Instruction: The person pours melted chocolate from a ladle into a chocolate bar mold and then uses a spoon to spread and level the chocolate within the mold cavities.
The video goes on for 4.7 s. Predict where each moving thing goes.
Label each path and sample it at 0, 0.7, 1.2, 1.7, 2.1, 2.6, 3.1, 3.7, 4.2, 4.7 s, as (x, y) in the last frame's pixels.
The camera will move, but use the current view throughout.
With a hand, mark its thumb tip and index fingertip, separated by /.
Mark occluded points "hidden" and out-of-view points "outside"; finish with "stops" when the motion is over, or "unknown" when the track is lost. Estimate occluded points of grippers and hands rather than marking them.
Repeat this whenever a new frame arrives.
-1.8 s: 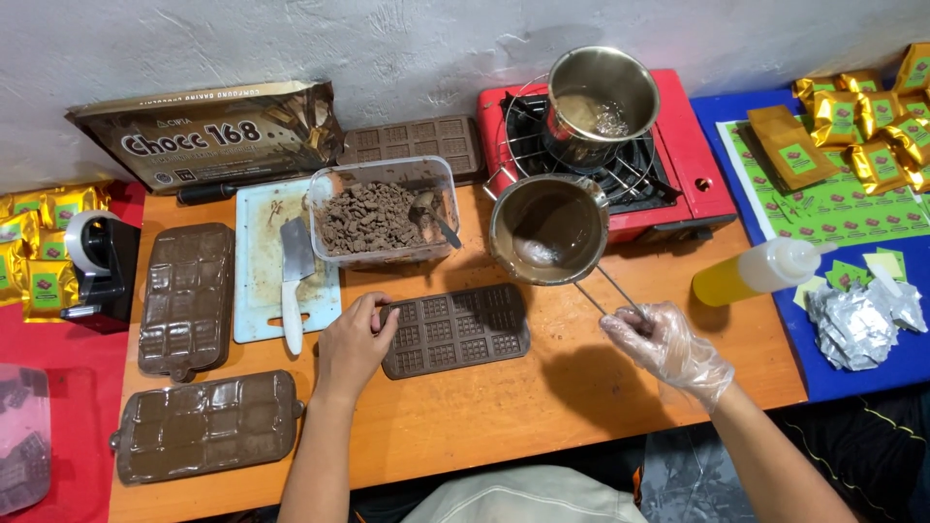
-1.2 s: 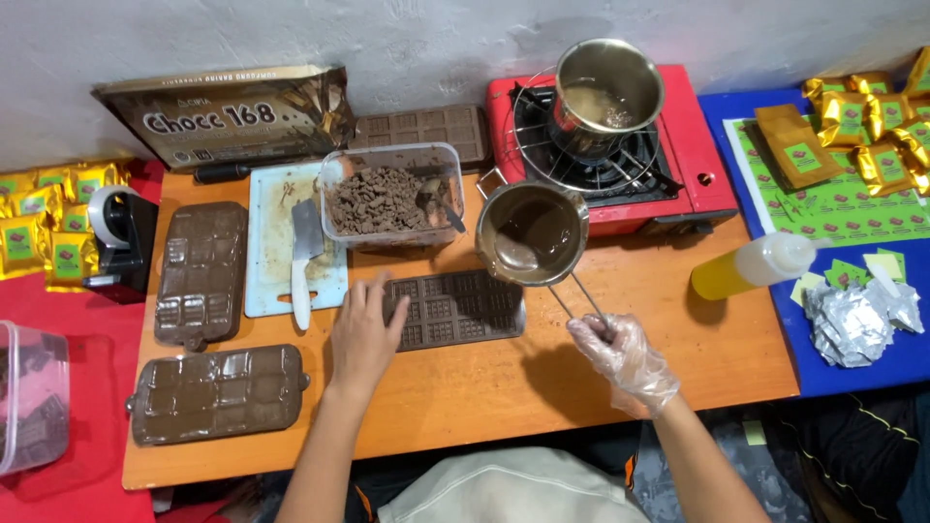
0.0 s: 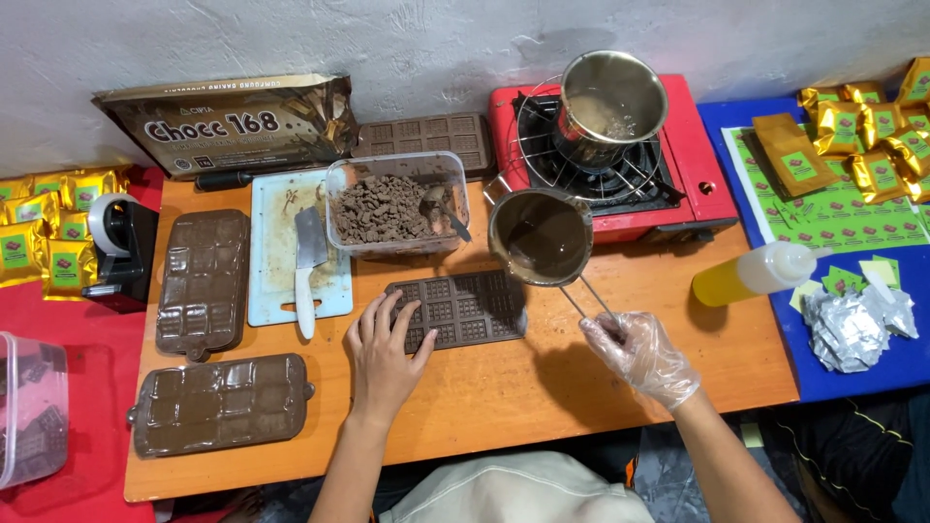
small steel melting pot with wire handle: (541, 237) (544, 231) (537, 235) (542, 235) (537, 233) (528, 239) (528, 238) (527, 236) (523, 232) (522, 229)
right hand: (585, 327)/(607, 354) (589, 330)/(604, 349) (585, 331)/(596, 350) (611, 299)/(616, 348) (605, 305)/(612, 349) (598, 310)/(602, 351) (601, 308)/(602, 349) (600, 307)/(601, 348) (595, 302)/(597, 343) (592, 304)/(592, 344)

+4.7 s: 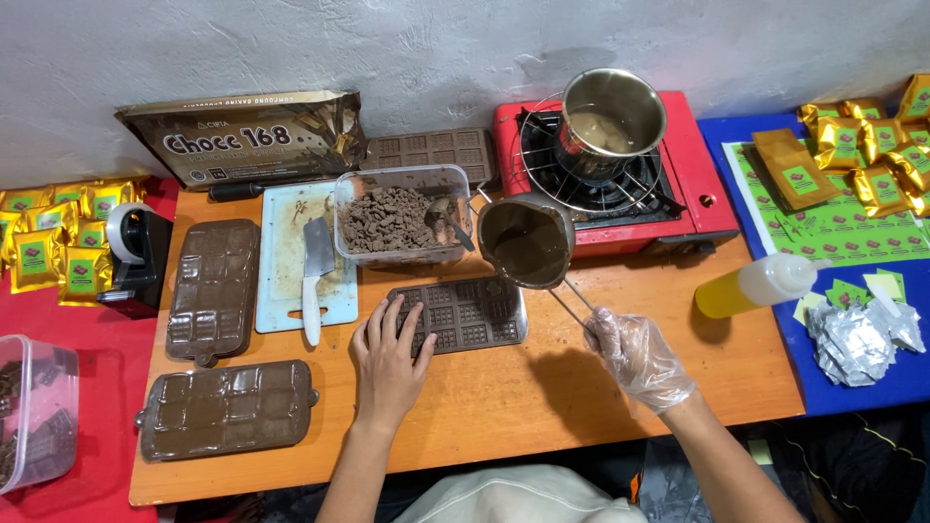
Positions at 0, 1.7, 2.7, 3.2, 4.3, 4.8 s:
small steel melting pot with wire handle: (526, 241) (540, 245) (541, 244) (540, 242) (545, 235) (537, 233)
left hand: (431, 336)/(421, 308) (431, 336)/(421, 308) (432, 336)/(422, 308) (432, 336)/(422, 308) (434, 337)/(422, 308) (453, 351)/(423, 307)
right hand: (595, 315)/(596, 354) (610, 318)/(612, 358) (611, 316)/(612, 357) (611, 316)/(609, 356) (614, 307)/(609, 350) (609, 308)/(604, 351)

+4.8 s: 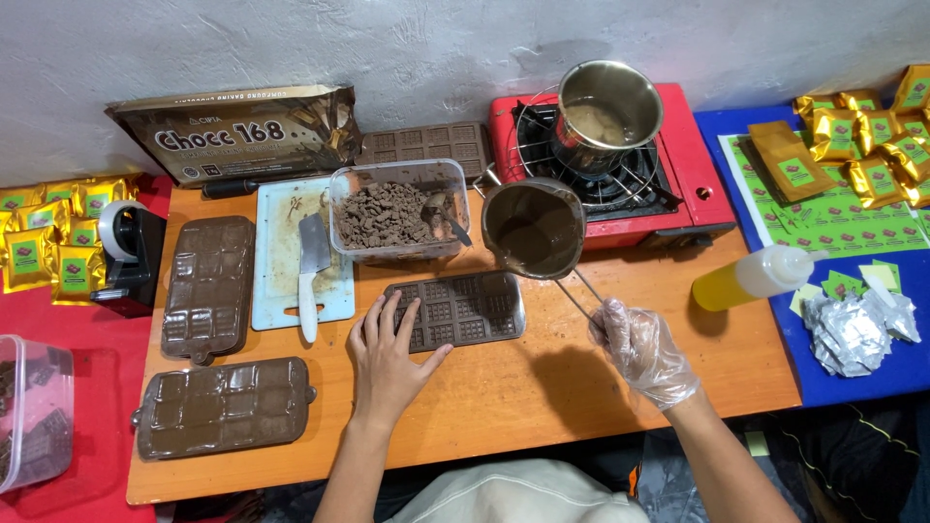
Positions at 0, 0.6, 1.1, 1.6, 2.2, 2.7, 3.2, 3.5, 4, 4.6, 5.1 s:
small steel melting pot with wire handle: (533, 228) (526, 228) (527, 229) (526, 241) stops
right hand: (605, 302)/(600, 345) (599, 303)/(596, 346) (597, 303)/(598, 346) (599, 316)/(598, 361) (593, 316)/(597, 362) (597, 317)/(600, 361) (585, 313)/(583, 351) (583, 311)/(580, 349) (586, 310)/(583, 351) (585, 304)/(584, 346) (589, 314)/(587, 353)

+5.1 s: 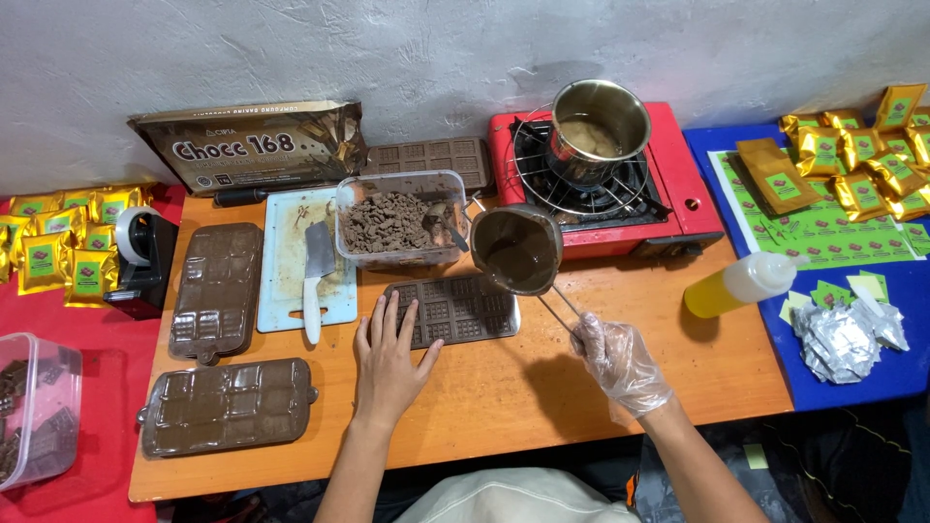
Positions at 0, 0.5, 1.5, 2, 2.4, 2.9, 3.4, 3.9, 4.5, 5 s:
small steel melting pot with wire handle: (516, 250) (527, 258) (530, 260) (529, 262) (526, 263) (522, 262) (518, 263) (526, 262) (530, 267) (534, 261)
right hand: (582, 319)/(580, 358) (593, 327)/(593, 368) (597, 331)/(597, 373) (593, 338)/(594, 377) (591, 339)/(596, 377) (586, 336)/(590, 374) (583, 338)/(586, 376) (591, 338)/(592, 373) (595, 343)/(595, 380) (588, 339)/(601, 370)

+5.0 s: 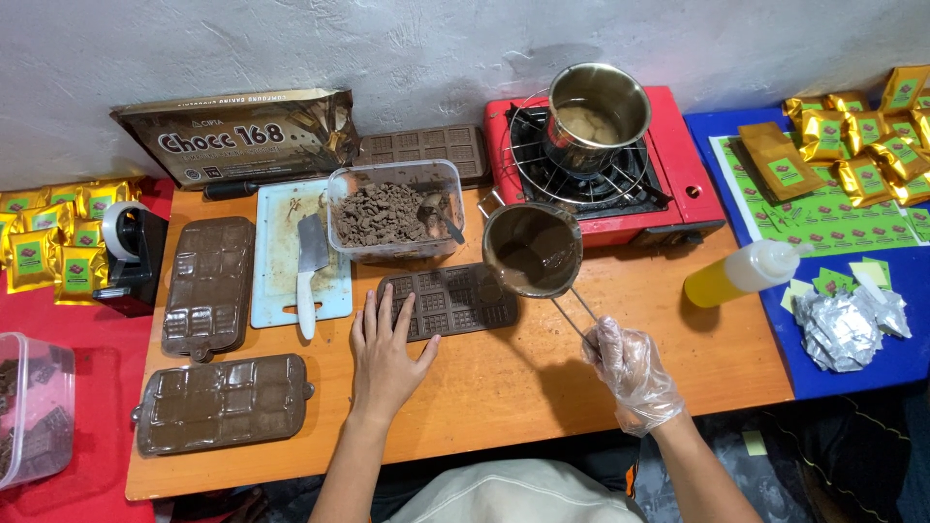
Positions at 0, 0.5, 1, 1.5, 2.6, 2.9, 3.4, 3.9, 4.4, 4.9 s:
small steel melting pot with wire handle: (532, 250) (537, 250) (527, 264) (520, 273) (526, 268) (534, 267) (542, 267) (540, 271) (548, 264) (524, 242)
left hand: (438, 337)/(413, 297) (439, 337)/(413, 298) (437, 335)/(412, 294) (437, 334)/(413, 295) (437, 334)/(412, 296) (438, 335)/(413, 296) (428, 329)/(412, 297) (429, 330)/(412, 297) (421, 329)/(413, 299) (432, 335)/(421, 305)
right hand: (587, 328)/(600, 359) (598, 335)/(598, 363) (595, 336)/(596, 373) (592, 344)/(600, 374) (585, 356)/(590, 350) (592, 353)/(594, 355) (592, 364)/(599, 348) (594, 360)/(602, 338) (616, 335)/(607, 377) (587, 311)/(595, 352)

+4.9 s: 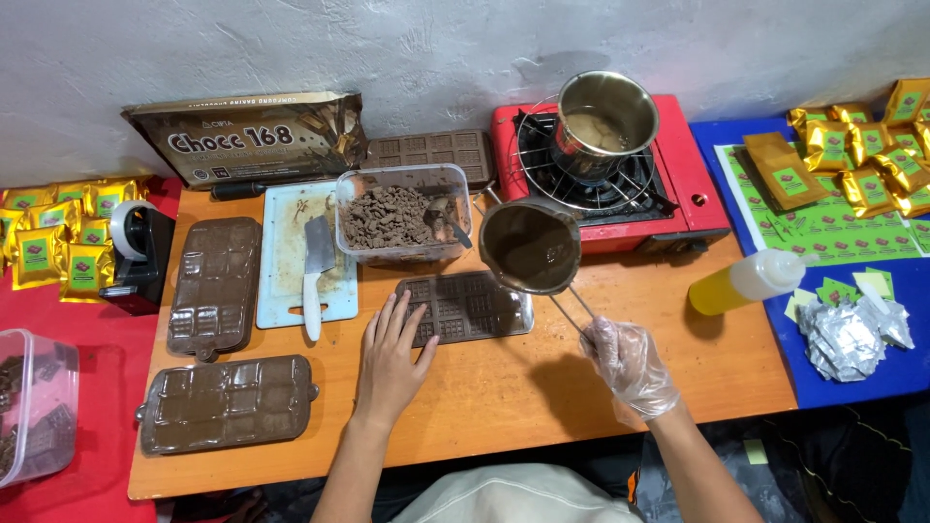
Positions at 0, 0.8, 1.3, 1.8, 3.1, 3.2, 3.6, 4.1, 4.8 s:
small steel melting pot with wire handle: (529, 247) (511, 240) (511, 237) (517, 232) (506, 232) (507, 231) (506, 232) (522, 232) (522, 243)
right hand: (591, 316)/(599, 358) (577, 316)/(581, 343) (576, 315)/(579, 342) (583, 310)/(582, 342) (570, 310)/(572, 340) (568, 308)/(572, 339) (571, 309)/(573, 340) (581, 311)/(580, 343) (568, 339)/(582, 344)

